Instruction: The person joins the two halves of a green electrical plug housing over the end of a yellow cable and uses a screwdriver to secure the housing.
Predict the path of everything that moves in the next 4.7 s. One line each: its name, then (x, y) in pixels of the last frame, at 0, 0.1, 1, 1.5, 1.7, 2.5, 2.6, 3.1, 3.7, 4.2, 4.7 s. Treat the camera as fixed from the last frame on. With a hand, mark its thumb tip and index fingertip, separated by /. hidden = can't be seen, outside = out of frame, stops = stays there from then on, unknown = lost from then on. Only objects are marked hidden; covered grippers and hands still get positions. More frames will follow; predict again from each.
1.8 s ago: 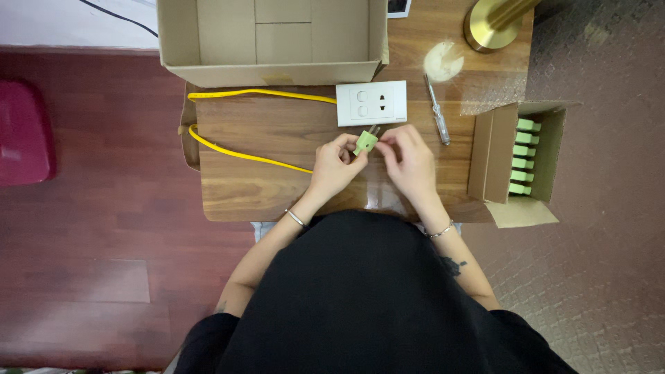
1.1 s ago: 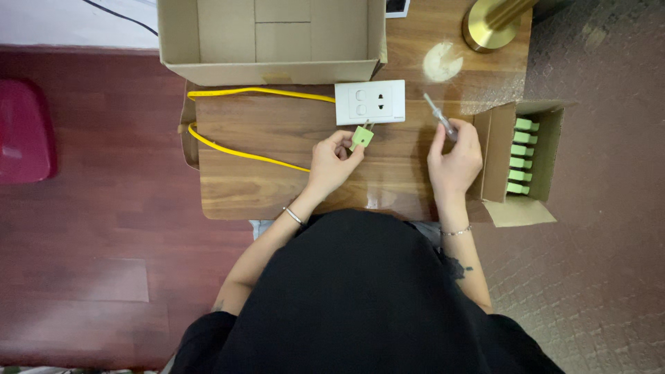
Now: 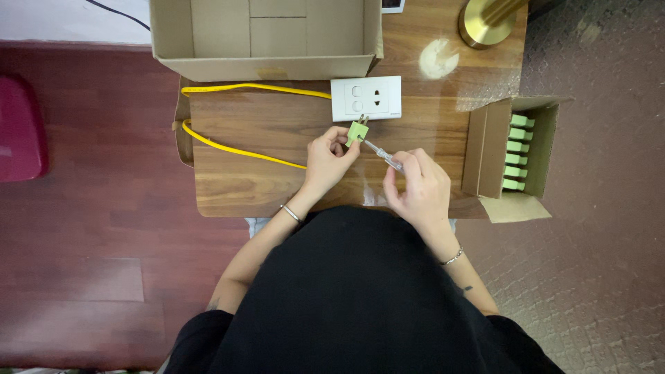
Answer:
right hand: (392, 169)/(393, 162) (391, 166)/(394, 160) (385, 164)/(390, 154) (391, 157)/(396, 145) (389, 158)/(394, 147) (389, 158)/(393, 148) (385, 160)/(390, 146) (391, 157)/(393, 150) (394, 158)/(397, 152) (386, 152)/(405, 164) (392, 165)/(393, 158)

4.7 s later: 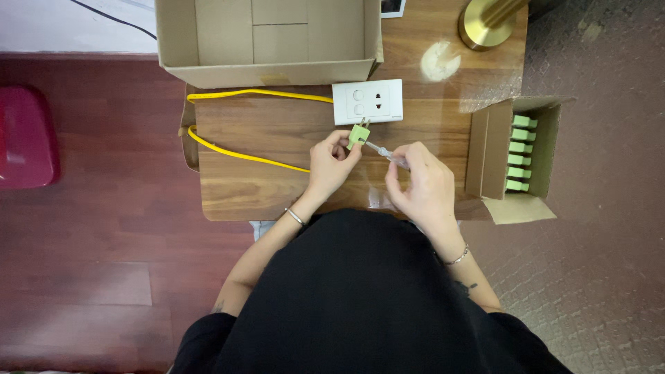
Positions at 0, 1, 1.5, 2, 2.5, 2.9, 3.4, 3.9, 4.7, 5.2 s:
green plug on yellow cable: (359, 135) (358, 133) (360, 134) (360, 136) (370, 135) (367, 131) (393, 94) (384, 98) stops
clear-handled screwdriver: (388, 154) (387, 154) (430, 139) (430, 116) stops
left hand: (357, 146)/(355, 136) (355, 146)/(355, 136) (357, 146)/(356, 136) (358, 147)/(357, 137) (369, 148)/(368, 130) (366, 137)/(369, 122) (362, 124)/(355, 107) (367, 120)/(350, 90) (366, 118)/(357, 93) (362, 108)/(351, 92)
right hand: (393, 167)/(394, 160) (391, 167)/(395, 158) (432, 149)/(441, 145) (426, 134)/(436, 128) (382, 145)/(374, 137) (376, 129)/(371, 124) (384, 99)/(387, 86) (373, 103)/(382, 90) stops

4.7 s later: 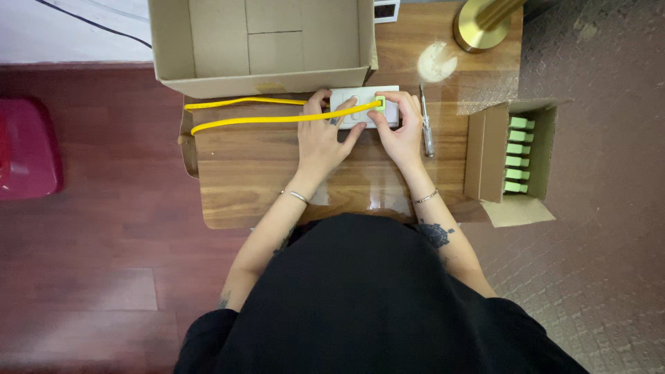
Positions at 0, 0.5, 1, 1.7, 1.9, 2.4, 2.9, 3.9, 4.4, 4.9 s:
left hand: (363, 124)/(354, 99) (359, 114)/(347, 98) (354, 112)/(339, 110) (360, 128)/(354, 128) (370, 170)/(368, 166) (272, 354)/(269, 323) unknown

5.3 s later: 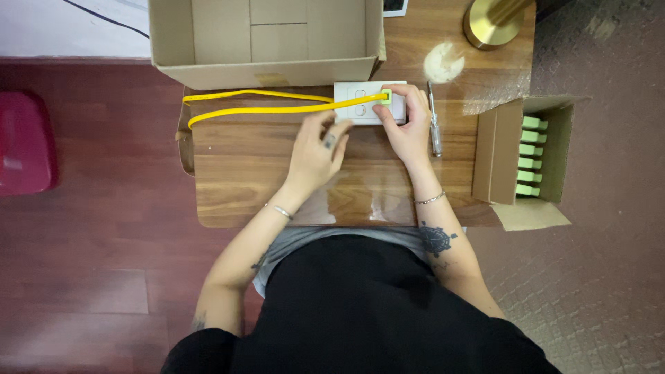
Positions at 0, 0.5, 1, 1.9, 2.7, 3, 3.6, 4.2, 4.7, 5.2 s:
left hand: (352, 136)/(348, 120) (363, 121)/(344, 89) stops

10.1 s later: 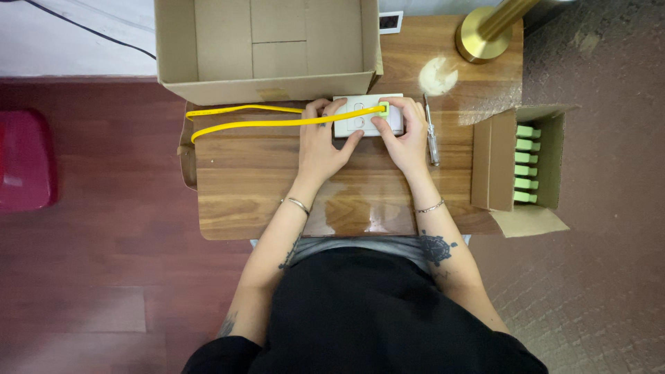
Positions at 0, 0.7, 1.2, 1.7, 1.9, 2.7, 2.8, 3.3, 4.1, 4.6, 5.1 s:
right hand: (372, 117)/(383, 102) (371, 117)/(383, 102) (298, 226)/(296, 221) (265, 291)/(248, 292) (267, 285)/(255, 281) (274, 272)/(268, 267) (275, 272)/(271, 266) (279, 269)/(275, 266) (364, 127)/(379, 111) (370, 118)/(380, 98) (370, 118)/(379, 98)

